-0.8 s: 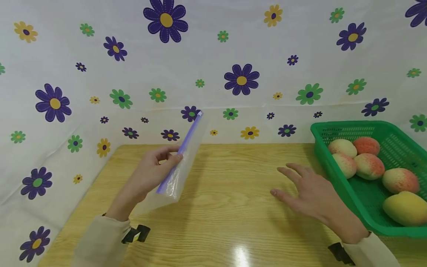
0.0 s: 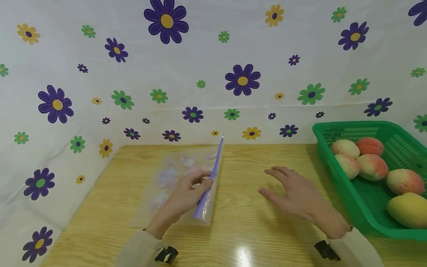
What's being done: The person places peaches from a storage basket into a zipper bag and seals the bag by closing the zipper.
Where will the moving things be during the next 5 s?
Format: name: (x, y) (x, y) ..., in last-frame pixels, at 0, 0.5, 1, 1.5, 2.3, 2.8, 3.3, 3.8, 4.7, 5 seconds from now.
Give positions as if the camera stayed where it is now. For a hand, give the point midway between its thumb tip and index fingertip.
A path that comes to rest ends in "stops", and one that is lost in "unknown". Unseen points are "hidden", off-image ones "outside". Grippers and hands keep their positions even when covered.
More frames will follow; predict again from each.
clear zipper bag with purple zip and cartoon print: (180, 184) (198, 185) (212, 184) (226, 184) (230, 186) (231, 186) (229, 187) (227, 188) (226, 185) (231, 182)
left hand: (208, 175) (227, 177) (242, 176) (254, 179) (261, 185) (260, 185) (253, 181) (246, 174) (236, 169) (227, 169)
right hand: (253, 176) (260, 173) (261, 170) (260, 165) (262, 164) (262, 166) (261, 170) (262, 175) (252, 179) (258, 192)

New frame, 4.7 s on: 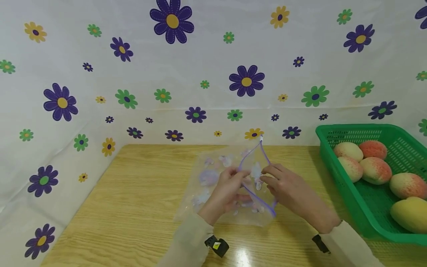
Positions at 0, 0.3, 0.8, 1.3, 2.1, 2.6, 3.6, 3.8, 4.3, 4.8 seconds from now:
left hand: (239, 169) (230, 170) (229, 165) stops
right hand: (255, 180) (260, 193) (261, 185) (268, 177) (318, 150) (333, 148) (330, 162) (327, 163) (325, 165) (327, 169)

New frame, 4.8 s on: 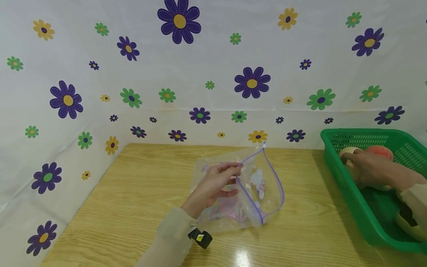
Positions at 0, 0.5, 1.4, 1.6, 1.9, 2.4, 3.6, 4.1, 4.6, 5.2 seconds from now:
clear zipper bag with purple zip and cartoon print: (236, 191) (235, 191) (233, 191) (233, 191) (234, 191) (234, 191) (236, 196) (233, 196) (227, 193) (222, 185)
pale yellow and pink peach: (352, 169) (355, 167) (361, 161) (360, 161) (357, 158) (341, 160) (268, 176) (262, 175) (254, 180) (243, 183)
left hand: (233, 165) (232, 165) (231, 165) (231, 165) (232, 165) (233, 166) (237, 168) (236, 167) (232, 162) (222, 149)
right hand: (331, 173) (337, 169) (343, 162) (342, 162) (340, 159) (326, 163) (257, 178) (250, 175) (246, 178) (258, 175)

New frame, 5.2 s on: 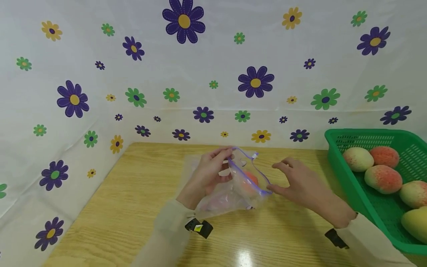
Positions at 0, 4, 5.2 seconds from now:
clear zipper bag with purple zip and cartoon print: (225, 184) (214, 184) (214, 185)
red and yellow peach: (383, 179) (380, 178) (375, 164)
left hand: (226, 148) (218, 157) (219, 157)
right hand: (261, 175) (361, 176) (358, 167)

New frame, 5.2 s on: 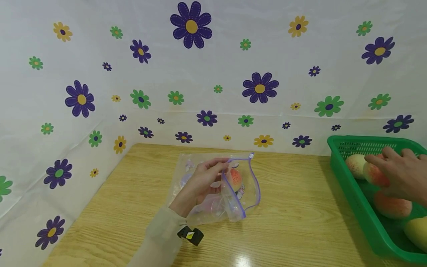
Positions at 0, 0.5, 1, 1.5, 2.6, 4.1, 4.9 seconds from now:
red and yellow peach: (378, 172) (378, 169) (369, 162) (353, 163) (313, 174) (263, 184) (244, 197)
right hand: (360, 174) (358, 171) (352, 164) (335, 169) (297, 178) (251, 185) (234, 194)

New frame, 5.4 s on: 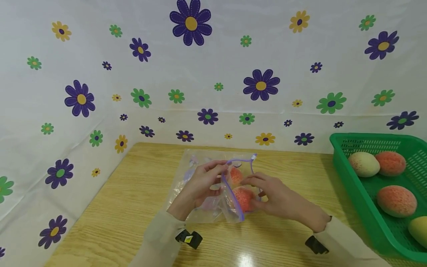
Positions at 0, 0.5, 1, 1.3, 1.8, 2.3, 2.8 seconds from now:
clear zipper bag with purple zip and cartoon print: (213, 187) (213, 187) (220, 185) (225, 179) (224, 174) (233, 177) (237, 181)
pale yellow and pink peach: (234, 177) (234, 177) (232, 179) (220, 188) (214, 190) (207, 192) hidden
red and yellow peach: (242, 199) (243, 199) (242, 199) (241, 187) (237, 180) (221, 195) (221, 201)
left hand: (221, 163) (221, 163) (215, 156) (210, 145) (204, 135) (219, 145) (229, 153)
right hand: (236, 190) (252, 181) (250, 181) (253, 172) (258, 162) (262, 165) (278, 156)

